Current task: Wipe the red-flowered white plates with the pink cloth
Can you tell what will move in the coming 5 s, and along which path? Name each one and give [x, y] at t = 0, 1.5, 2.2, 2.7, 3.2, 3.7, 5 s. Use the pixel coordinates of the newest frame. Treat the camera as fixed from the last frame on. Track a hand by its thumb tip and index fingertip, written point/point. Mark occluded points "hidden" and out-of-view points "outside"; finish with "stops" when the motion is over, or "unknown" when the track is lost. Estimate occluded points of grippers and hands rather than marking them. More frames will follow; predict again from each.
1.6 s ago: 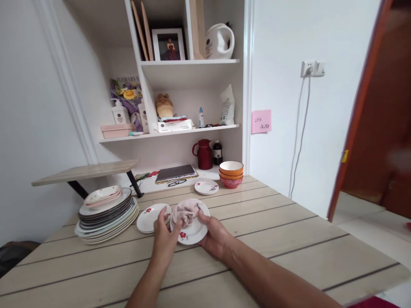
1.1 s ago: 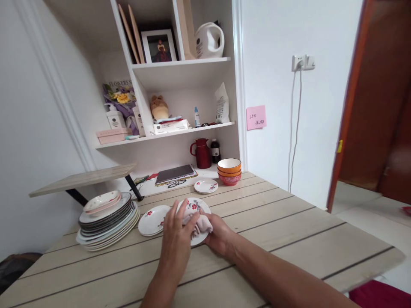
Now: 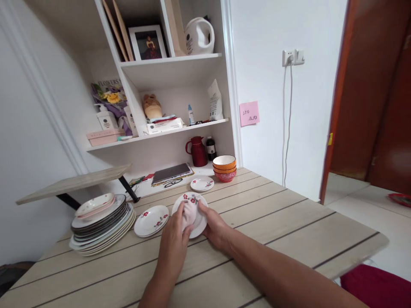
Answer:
white plate with red flowers: [190, 215] [187, 225] [185, 223] [183, 233] [184, 226] [189, 215] [188, 218]
pink cloth: [189, 214] [177, 216] [190, 222] [181, 216] [191, 224] [194, 220] [196, 222]
left hand: [188, 224]/[185, 204] [175, 223]/[176, 209] [193, 229]/[199, 218] [183, 220]/[181, 207] [192, 226]/[198, 217] [189, 227]/[201, 222] [195, 230]/[203, 219]
right hand: [198, 200]/[188, 206] [192, 206]/[183, 212] [194, 203]/[182, 216] [189, 208]/[177, 217] [196, 202]/[181, 214] [202, 197]/[188, 206] [200, 199]/[187, 210]

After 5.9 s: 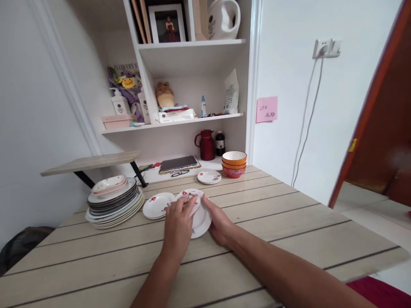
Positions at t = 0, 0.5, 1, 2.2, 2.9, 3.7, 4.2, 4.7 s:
white plate with red flowers: [193, 213] [192, 211] [197, 205] [197, 203] [198, 204] [195, 213] [195, 206] [196, 207]
pink cloth: [191, 204] [201, 211] [199, 209] [187, 203] [203, 204] [189, 202] [203, 203] [204, 206]
left hand: [188, 211]/[196, 197] [199, 219]/[209, 207] [199, 218]/[208, 206] [187, 210]/[193, 198] [198, 215]/[212, 208] [189, 209]/[197, 200] [200, 217]/[211, 208] [200, 219]/[211, 212]
right hand: [202, 195]/[190, 200] [205, 193]/[193, 203] [210, 190]/[197, 197] [209, 189]/[198, 194] [210, 188]/[198, 195] [202, 193]/[192, 200] [208, 190]/[197, 198] [209, 190]/[197, 199]

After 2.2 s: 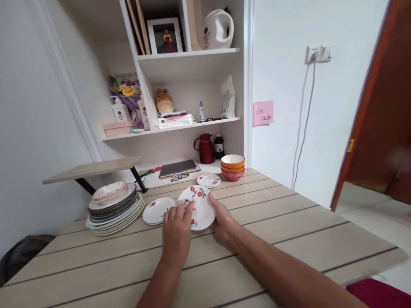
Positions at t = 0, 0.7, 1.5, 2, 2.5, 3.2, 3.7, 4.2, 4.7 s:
white plate with red flowers: [196, 208] [197, 209] [194, 218] [195, 211] [196, 212] [193, 217] [200, 208] [198, 210] [198, 212]
pink cloth: [186, 208] [202, 208] [188, 207] [202, 208] [203, 210] [197, 206] [203, 209] [193, 208] [188, 204]
left hand: [187, 215]/[192, 203] [197, 219]/[211, 212] [188, 214]/[196, 204] [200, 222]/[211, 212] [199, 224]/[210, 217] [196, 221]/[205, 211] [200, 225]/[210, 217] [194, 224]/[203, 212] [190, 220]/[198, 208]
right hand: [208, 193]/[197, 198] [209, 193]/[197, 200] [202, 197]/[191, 205] [207, 195]/[196, 203] [208, 194]/[197, 203] [204, 196]/[193, 205] [211, 193]/[199, 200] stops

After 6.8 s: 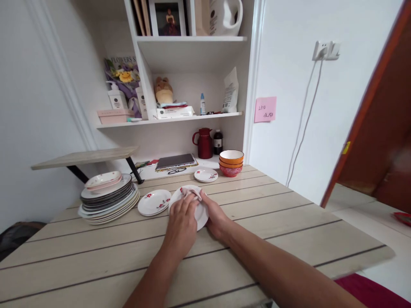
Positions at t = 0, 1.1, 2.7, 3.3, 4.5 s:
white plate with red flowers: [189, 209] [189, 208] [197, 198] [188, 206] [194, 216]
pink cloth: [190, 196] [194, 199] [199, 202] hidden [194, 200]
left hand: [190, 216]/[200, 203] [194, 216]/[205, 203] [178, 198]/[169, 189] [178, 200]/[189, 199] [186, 205]/[195, 201]
right hand: [200, 190]/[190, 198] [202, 190]/[189, 197] [209, 183]/[195, 187] unknown

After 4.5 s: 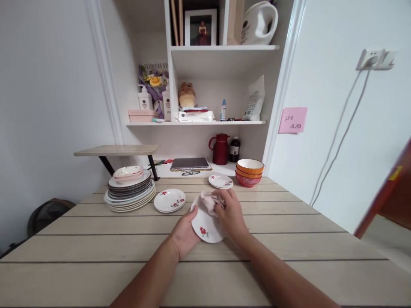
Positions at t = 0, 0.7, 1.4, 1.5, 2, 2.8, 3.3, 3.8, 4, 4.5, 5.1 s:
white plate with red flowers: [208, 219] [206, 218] [200, 214] stops
pink cloth: [209, 204] [206, 215] [205, 214] [204, 214] [202, 216] [201, 207] [206, 206] [197, 213] [202, 203] [199, 210] [200, 211]
left hand: [201, 207]/[210, 204] [204, 210]/[206, 202] [195, 204]/[203, 201] [194, 204]/[202, 200] stops
right hand: [220, 207]/[212, 197] [206, 206]/[208, 207] [212, 219]/[199, 209] [215, 223]/[198, 209] [213, 222]/[199, 209] [207, 213]/[197, 201] [213, 211]/[204, 200] [202, 218]/[194, 206] [207, 208]/[201, 197] [202, 215]/[198, 204] [203, 218]/[200, 208]

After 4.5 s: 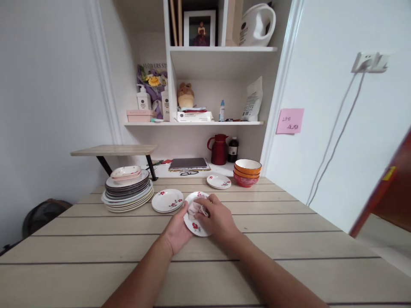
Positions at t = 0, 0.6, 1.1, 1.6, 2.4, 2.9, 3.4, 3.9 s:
white plate with red flowers: [200, 214] [200, 214] [199, 212] [202, 215] [202, 216] [202, 218] [195, 206] [188, 202]
pink cloth: [197, 210] [198, 211] [204, 216] [207, 206] [207, 199] [194, 205] [207, 199] [196, 217]
left hand: [191, 201]/[203, 200] [191, 201]/[203, 200] [190, 200]/[202, 199] [193, 202]/[203, 200] [197, 205]/[203, 202] [205, 215]/[205, 204] [191, 202]/[194, 192] [183, 198]/[188, 191]
right hand: [200, 215]/[196, 204] [201, 217]/[198, 208] [207, 222]/[203, 212] [209, 213]/[208, 204] [206, 200]/[206, 191] [198, 206]/[192, 194] [208, 203]/[206, 194] [197, 222]/[193, 213]

